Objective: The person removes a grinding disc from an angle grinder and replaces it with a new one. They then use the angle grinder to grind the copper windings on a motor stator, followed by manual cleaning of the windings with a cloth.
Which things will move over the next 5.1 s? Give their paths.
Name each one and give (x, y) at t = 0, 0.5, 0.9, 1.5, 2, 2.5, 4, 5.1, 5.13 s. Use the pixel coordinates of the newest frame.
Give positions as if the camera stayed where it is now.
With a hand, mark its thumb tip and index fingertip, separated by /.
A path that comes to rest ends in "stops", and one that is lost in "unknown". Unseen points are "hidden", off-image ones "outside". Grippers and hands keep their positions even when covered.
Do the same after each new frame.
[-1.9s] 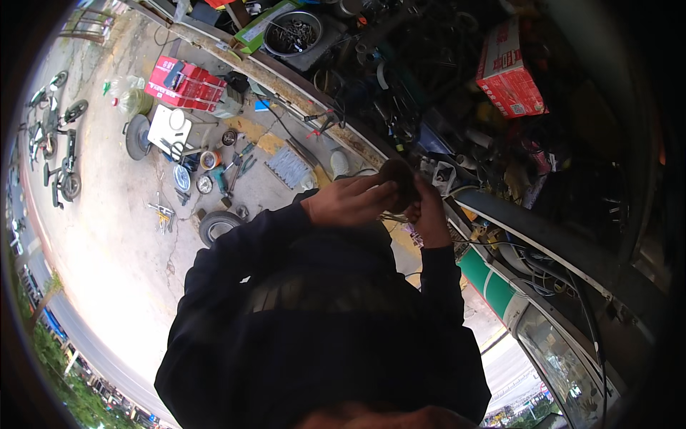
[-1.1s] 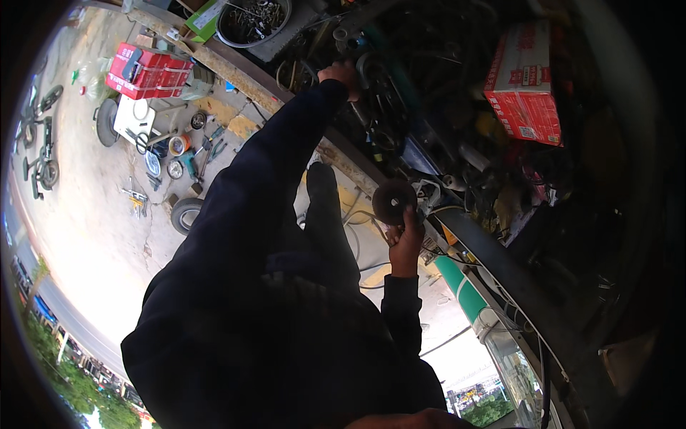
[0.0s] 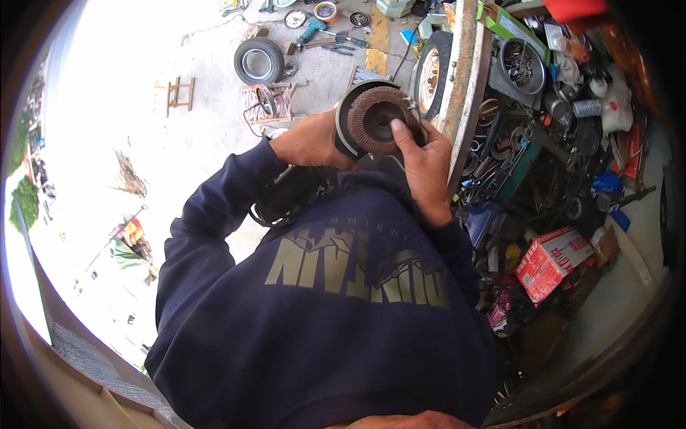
brown flap grinding disc: (382, 120) (313, 114) (293, 111) (301, 121) (321, 128) (332, 124) (336, 117) (331, 121) (331, 121)
blue and black angle grinder: (327, 156) (282, 161) (262, 157) (273, 171) (292, 177) (305, 176) (311, 150) (299, 173) (299, 173)
flat metal pin spanner: (416, 120) (341, 107) (353, 110) (365, 158) (387, 130) (322, 113) (329, 119) (325, 148) (325, 148)
round metal lock nut: hidden hidden hidden (341, 138) (348, 132) (321, 127) hidden (323, 125) (323, 126)
left hand: (351, 166)/(362, 126) (305, 162)/(301, 109) (283, 157)/(281, 110) (297, 173)/(300, 125) (317, 176)/(309, 120) (328, 171)/(314, 123) (334, 162)/(332, 114) (324, 175)/(315, 118) (324, 175)/(315, 118)
right hand: (395, 124)/(394, 121) (319, 111)/(328, 117) (334, 108)/(336, 124) (353, 136)/(337, 118) (352, 138)/(353, 129) (331, 124)/(326, 106) (339, 133)/(337, 113) (351, 151)/(319, 114) (351, 151)/(320, 114)

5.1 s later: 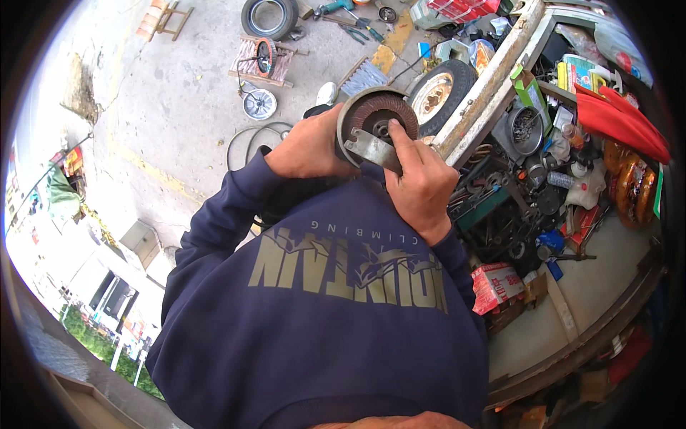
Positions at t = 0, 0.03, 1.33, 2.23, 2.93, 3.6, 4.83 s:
brown flap grinding disc: (382, 123) (382, 124) (369, 121) (352, 94) (381, 76) (341, 65) (358, 70)
blue and black angle grinder: (327, 161) (327, 161) (317, 164) (307, 153) (339, 128) (324, 124) (327, 112)
flat metal pin spanner: (376, 151) (376, 152) (410, 145) (376, 117) (394, 104) (364, 99) (634, 332)
round metal lock nut: (383, 129) (383, 129) (370, 122) (352, 95) (385, 76) (342, 66) (357, 69)
left hand: (356, 173)/(363, 111) (356, 173)/(362, 111) (337, 159)/(359, 113) (331, 147)/(342, 89) (368, 120)/(356, 57) (341, 108)/(341, 77) (344, 112)/(356, 84)
right hand: (395, 162)/(392, 119) (394, 162)/(392, 120) (413, 165)/(408, 142) (392, 128)/(390, 148) (405, 120)/(385, 156) (377, 120)/(356, 151) (649, 312)/(651, 299)

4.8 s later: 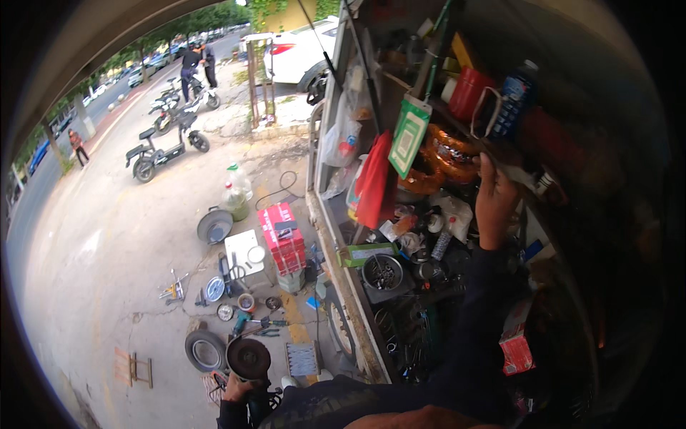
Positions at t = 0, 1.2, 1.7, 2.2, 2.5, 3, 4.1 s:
brown flap grinding disc: (249, 358) (172, 331) (224, 334) (239, 327) (228, 328) (223, 332) (232, 332)
blue and black angle grinder: (254, 388) (197, 362) (227, 368) (249, 359) (247, 355) (241, 351) (254, 358)
flat metal pin spanner: (512, 172) (243, 277) (246, 317) (282, 310) (366, 244) (497, 30) hidden
round metal lock nut: (248, 358) (171, 331) (223, 334) (238, 328) (228, 328) (223, 332) (232, 332)
left hand: (260, 383)/(257, 365) (189, 371)/(200, 311) (236, 372)/(225, 316) (253, 359)/(249, 314) (252, 360)/(248, 327) (254, 347)/(251, 321) (252, 353)/(251, 329)
right hand: (483, 160)/(479, 158) (254, 280)/(237, 280) (247, 307)/(239, 311) (283, 309)/(287, 314) (376, 232)/(367, 233) (503, 22)/(489, 16) outside

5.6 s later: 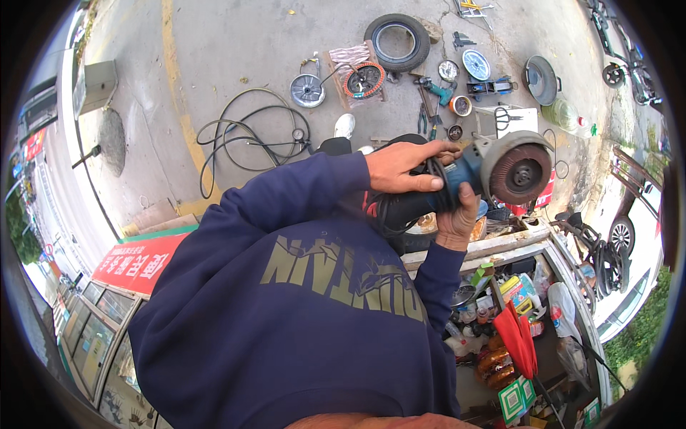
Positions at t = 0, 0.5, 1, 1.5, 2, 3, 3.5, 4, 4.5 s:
brown flap grinding disc: (522, 174) (570, 114) outside outside (501, 4) hidden outside (440, 89) (404, 90)
blue and black angle grinder: (467, 175) (497, 111) (472, 29) outside (388, 47) outside (540, 52) (447, 119) (415, 108)
round metal lock nut: (524, 175) (571, 115) outside outside (503, 6) hidden outside (440, 88) (403, 90)
black power cord with plug: (413, 198) (438, 151) (382, 174) (293, 154) (341, 159) (364, 202) (403, 203) (398, 209) (393, 152)
left hand: (443, 184)/(454, 149) (435, 181)/(422, 173) (366, 209)/(349, 218) (249, 302)/(256, 298) (306, 252)/(294, 242) (300, 250)/(296, 251) (345, 244)/(338, 249) (349, 226)/(339, 228) (362, 175)/(358, 170)
right hand: (460, 187)/(461, 153) (518, 109)/(511, 91) (474, 14)/(463, 7) outside (409, 36)/(391, 2) outside (532, 32)/(533, 38) (443, 108)/(444, 114) (411, 105)/(415, 107)

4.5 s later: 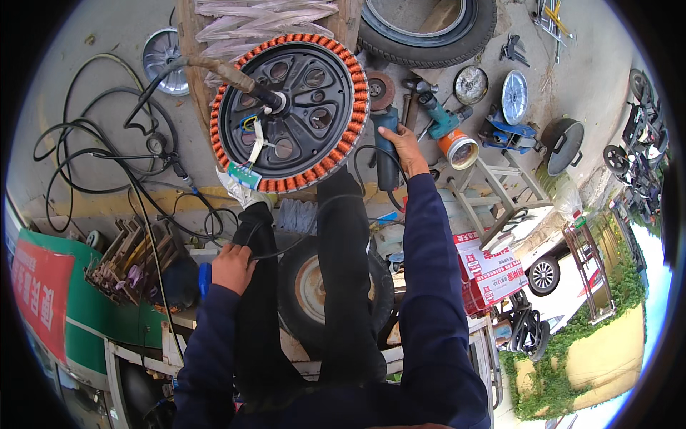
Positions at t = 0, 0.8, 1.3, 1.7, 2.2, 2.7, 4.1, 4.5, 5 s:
blue and black angle grinder: (386, 139) (381, 130) (378, 124) stops
tire inflator with gauge and air hose: (163, 150) (163, 150) (163, 150) (163, 150) (163, 150) (168, 152) outside outside outside
black power cord with plug: (316, 220) (314, 223) (239, 293) (201, 219) (274, 135) (278, 114) hidden hidden hidden
left hand: (253, 262)/(246, 256) (280, 267)/(277, 264) (392, 362)/(393, 350) (279, 329)/(275, 322) (207, 224)/(205, 219) (196, 172)/(188, 169) outside outside (264, 428)/(258, 425)
right hand: (379, 127)/(383, 124) (368, 132)/(379, 136) (227, 318)/(237, 303) (279, 267)/(291, 263) (393, 194)/(395, 202) (399, 219)/(416, 225) (229, 414)/(228, 399) (263, 423)/(257, 413) (237, 401)/(232, 399)

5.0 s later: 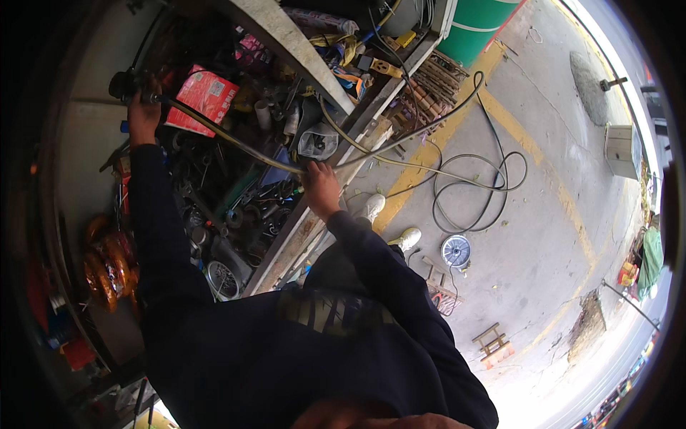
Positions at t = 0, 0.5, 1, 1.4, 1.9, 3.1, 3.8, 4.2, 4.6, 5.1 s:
tire inflator with gauge and air hose: (137, 88) (200, 58) (253, 64) hidden hidden hidden hidden hidden hidden hidden
black power cord with plug: hidden (416, 266) (416, 266) (416, 266) (418, 254) (474, 154) (408, 106) (396, 100) stops
yellow multi-outlet power socket: (386, 69) (386, 69) (386, 69) (386, 69) (386, 69) (386, 69) (380, 66) (384, 75) (383, 80) (385, 85)
left hand: (145, 86)/(156, 75) (201, 57)/(196, 54) (251, 65)/(223, 62) (388, 227)/(394, 216) (386, 250)/(392, 247) (380, 93)/(381, 79) (386, 64)/(386, 54) (390, 65)/(383, 69) (388, 70)/(381, 76) (390, 76)/(382, 81)
right hand: (306, 174)/(311, 169) (341, 191)/(350, 179) (379, 289)/(375, 289) (379, 269)/(379, 274) (409, 254)/(411, 259) (459, 171)/(450, 159) (395, 114)/(390, 114) (381, 105)/(377, 108) (378, 105)/(375, 111) (379, 106)/(378, 116)

